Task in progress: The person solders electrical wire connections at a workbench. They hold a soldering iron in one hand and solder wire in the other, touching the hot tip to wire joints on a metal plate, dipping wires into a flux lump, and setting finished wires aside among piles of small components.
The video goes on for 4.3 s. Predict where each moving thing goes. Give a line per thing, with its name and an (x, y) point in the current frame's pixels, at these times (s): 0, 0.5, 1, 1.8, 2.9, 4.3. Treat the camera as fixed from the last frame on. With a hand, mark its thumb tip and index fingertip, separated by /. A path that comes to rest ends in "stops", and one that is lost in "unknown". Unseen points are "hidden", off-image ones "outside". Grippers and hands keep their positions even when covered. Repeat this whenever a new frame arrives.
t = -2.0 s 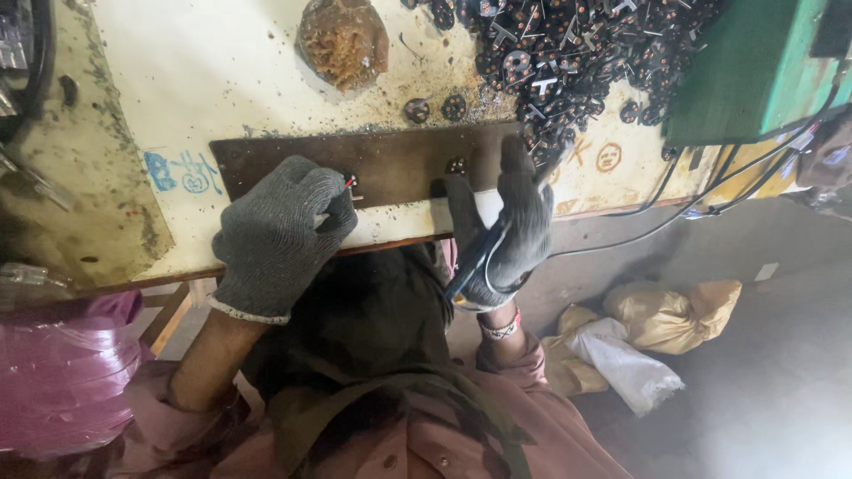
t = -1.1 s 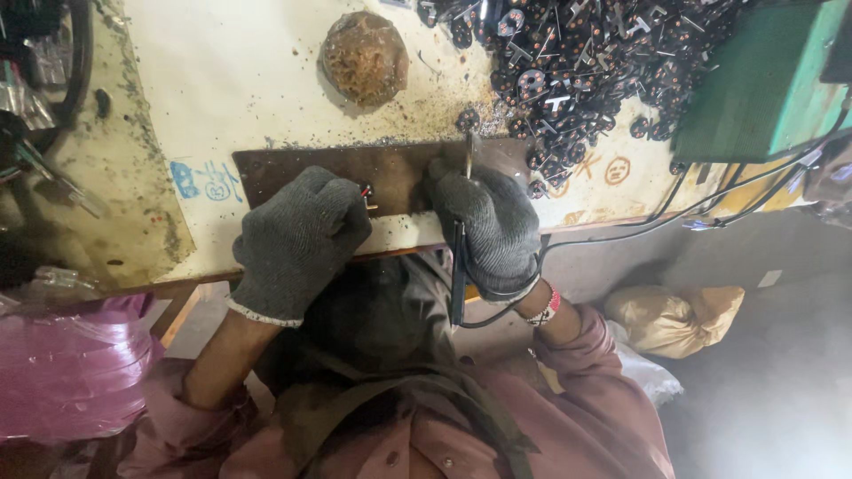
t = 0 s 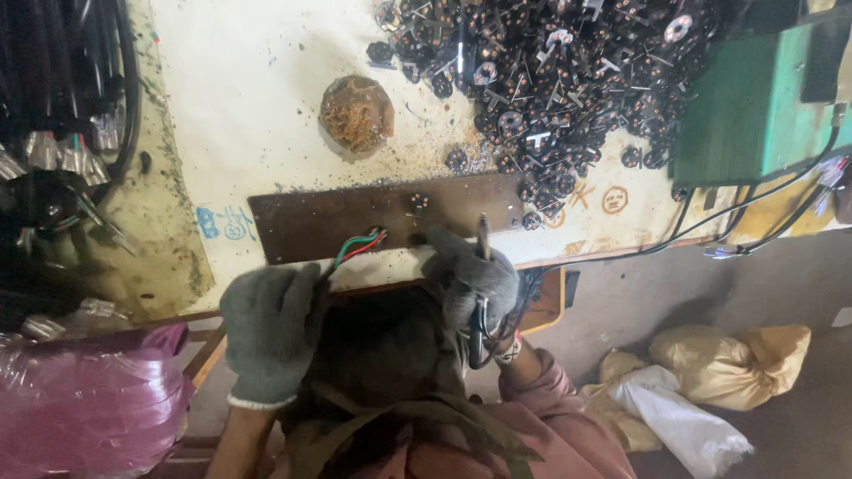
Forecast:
soldering iron: (481, 293) (486, 284) (517, 271) (457, 273) (461, 283) (477, 276)
black cable with red and green wires: hidden hidden (477, 226) (376, 271) (393, 265) (390, 281)
left hand: (334, 279)/(326, 254) (455, 194)/(444, 158) (311, 282)/(303, 243) (363, 286)/(362, 274) (374, 291)/(365, 275) (375, 290)/(377, 282)
right hand: (442, 257)/(427, 234) (467, 249)/(470, 231) (480, 244)/(463, 218) (401, 276)/(405, 255) (386, 281)/(389, 259) (417, 282)/(439, 239)

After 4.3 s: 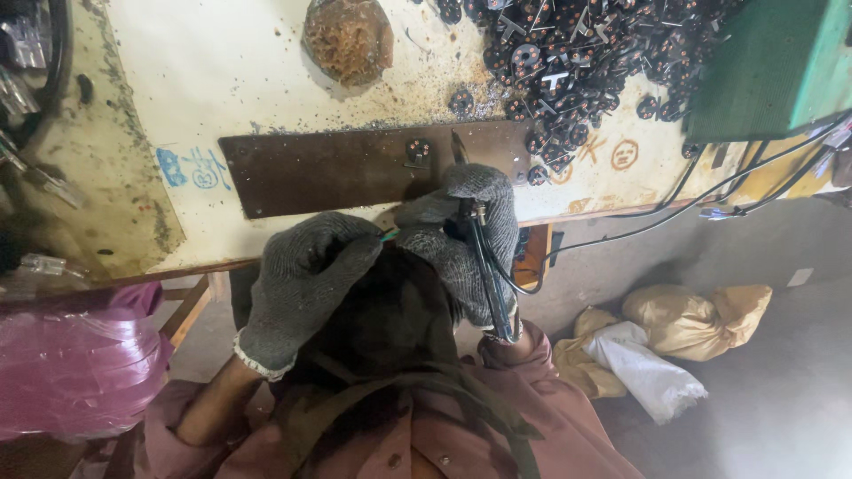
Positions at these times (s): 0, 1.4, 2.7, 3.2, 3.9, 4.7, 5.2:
soldering iron: (477, 233) (483, 244) (448, 252) (449, 244) (441, 244) (459, 236) (495, 227)
black cable with red and green wires: (383, 237) (377, 176) (383, 183) (383, 178) (383, 175) (382, 175) (370, 187)
round black connector with metal pins: (417, 150) (385, 171) (386, 172) (386, 169) (385, 167) (386, 167) (376, 179)
left hand: (368, 246)/(369, 237) (374, 198)/(368, 182) (389, 206)/(376, 188) (383, 190)/(370, 188) (384, 195)/(372, 189) (382, 195)/(371, 185) (370, 199)/(358, 197)
right hand: (413, 238)/(437, 192) (442, 215)/(436, 192) (418, 244)/(425, 227) (417, 226)/(426, 211) (414, 230)/(420, 213) (430, 219)/(436, 203) (452, 189)/(453, 203)

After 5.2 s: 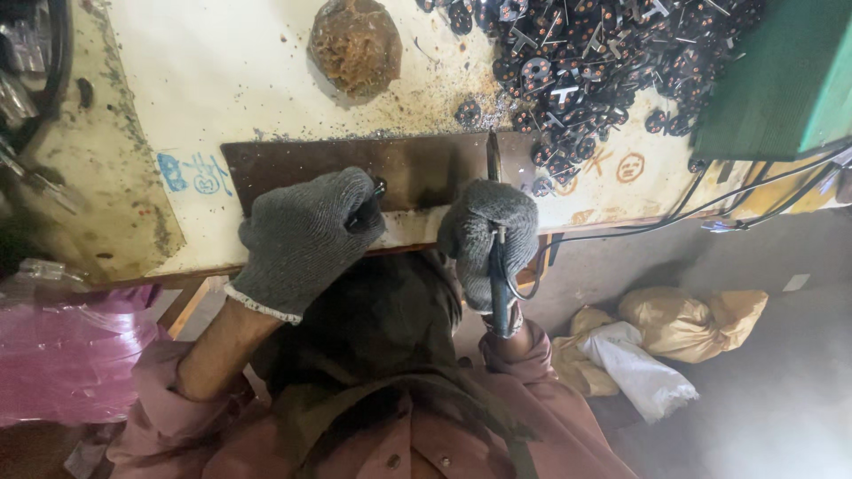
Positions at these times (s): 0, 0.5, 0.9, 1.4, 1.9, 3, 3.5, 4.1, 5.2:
soldering iron: (498, 237) (452, 237) (430, 274) (448, 253) (458, 239) (442, 234) (441, 229) stops
black cable with red and green wires: (373, 194) (365, 193) (354, 211) (359, 222) (373, 230) (379, 223) (383, 193) stops
round black connector with metal pins: (379, 186) (375, 183) (379, 175) (362, 192) (362, 187) (372, 190) (388, 185) hidden hidden
left hand: (373, 206)/(361, 204) (381, 205)/(355, 198) (377, 190)/(360, 194) (361, 232)/(347, 218) (365, 247)/(362, 230) (375, 224)/(373, 212) (374, 205)/(371, 191) (379, 203)/(370, 192) (385, 194)/(370, 196)
right hand: (455, 197)/(456, 211) (399, 203)/(396, 183) (386, 251)/(386, 236) (384, 235)/(386, 223) (401, 233)/(413, 207) (400, 216)/(404, 182) (400, 207)/(410, 180) (393, 207)/(413, 180) (397, 214)/(418, 190)

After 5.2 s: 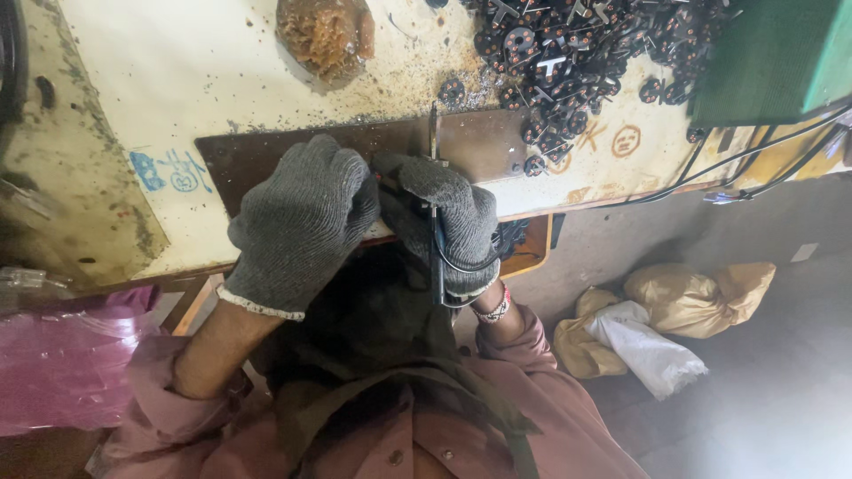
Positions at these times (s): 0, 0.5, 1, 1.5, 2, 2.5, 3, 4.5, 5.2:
soldering iron: (435, 213) (443, 250) (438, 250) (437, 253) (440, 243) (445, 245) (443, 242) (486, 206) (490, 204)
black cable with red and green wires: (371, 180) (372, 175) (373, 175) (372, 179) (372, 174) (374, 176) (373, 177) (336, 174) (338, 174)
round black connector with metal pins: hidden (377, 173) (378, 172) (377, 177) (376, 171) (380, 174) (378, 175) (342, 176) (343, 175)
left hand: (371, 181)/(354, 184) (367, 184)/(350, 185) (369, 185)/(352, 187) (371, 201)/(359, 188) (369, 193)/(360, 181) (369, 196)/(361, 182) (370, 203)/(362, 186) (327, 182)/(327, 182) (324, 180)/(325, 182)
right hand: (386, 202)/(405, 176) (408, 224)/(425, 198) (406, 245)/(411, 216) (411, 248)/(411, 224) (413, 234)/(415, 214) (415, 237)/(414, 218) (407, 234)/(412, 224) (427, 165)/(462, 143) (426, 161)/(463, 131)

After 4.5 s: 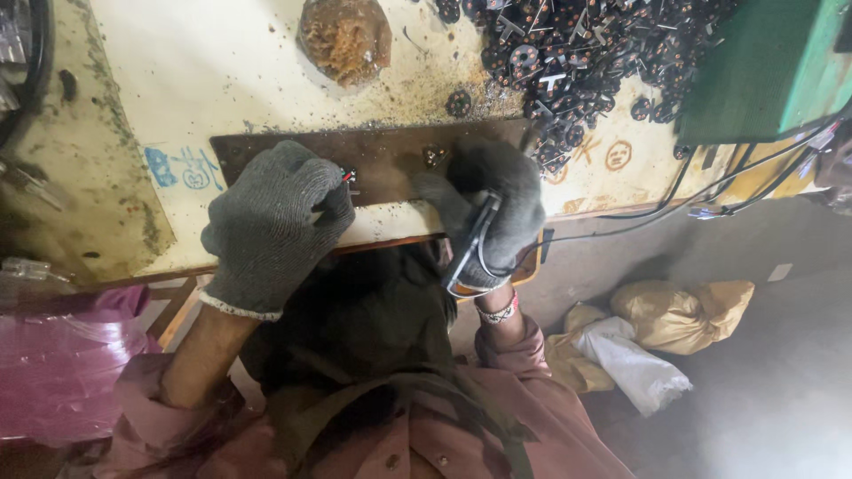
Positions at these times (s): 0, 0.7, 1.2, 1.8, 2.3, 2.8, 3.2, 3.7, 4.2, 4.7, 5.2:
soldering iron: (487, 213) (493, 210) (518, 216) (472, 164) (392, 231) (555, 225) (455, 217) (486, 245) (426, 240) (481, 234) (474, 214)
black cable with red and green wires: (345, 178) (346, 178) (345, 175) (344, 174) (344, 175) (344, 176) (346, 177) (356, 178) (322, 190) hidden hidden
left hand: (335, 186)/(336, 185) (333, 183)/(334, 185) (337, 187)/(337, 183) (338, 185)/(336, 183) (339, 191)/(336, 185) (340, 183)/(334, 188) (335, 180)/(335, 185) (347, 188)/(345, 189) (332, 208)/(315, 189) (530, 87)/outside (19, 98)/outside
right hand: (431, 173)/(466, 152) (432, 168)/(469, 140) (456, 178)/(486, 145) (437, 113)/(476, 87) (366, 208)/(354, 191) (529, 175)/(553, 170) (435, 195)/(431, 167) (436, 206)/(436, 198) (405, 211)/(394, 204) (458, 194)/(459, 174) (434, 184)/(426, 182)

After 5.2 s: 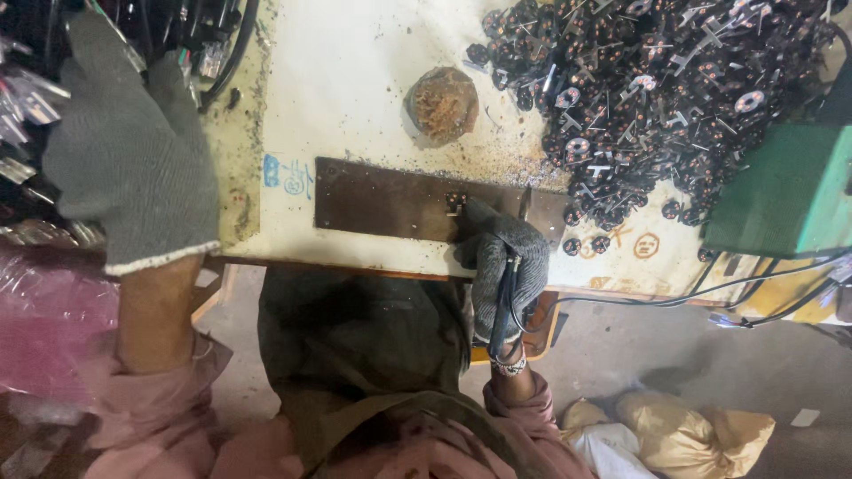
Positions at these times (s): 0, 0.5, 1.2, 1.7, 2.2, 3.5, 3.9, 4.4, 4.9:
soldering iron: (511, 273) (505, 266) (515, 304) (468, 305) (491, 277) (514, 287) (516, 283) (495, 280) (502, 274)
black cable with red and green wires: hidden hidden (305, 229) (427, 252) (419, 246) (434, 250) (431, 249) (424, 247) (432, 257)
left hand: (190, 107)/(111, 56) (204, 84)/(163, 72) (299, 213)/(320, 201) (402, 293)/(404, 277) (396, 262)/(397, 240) (431, 257)/(431, 249) (423, 261)/(425, 251) (416, 262)/(417, 255) (420, 267)/(423, 255)
right hand: (481, 240)/(474, 237) (481, 241)/(481, 233) (496, 296)/(516, 238) (455, 246)/(466, 243) (434, 251)/(473, 233) (449, 262)/(482, 260) (457, 256)/(470, 248) (436, 284)/(472, 245) (447, 264)/(486, 226)

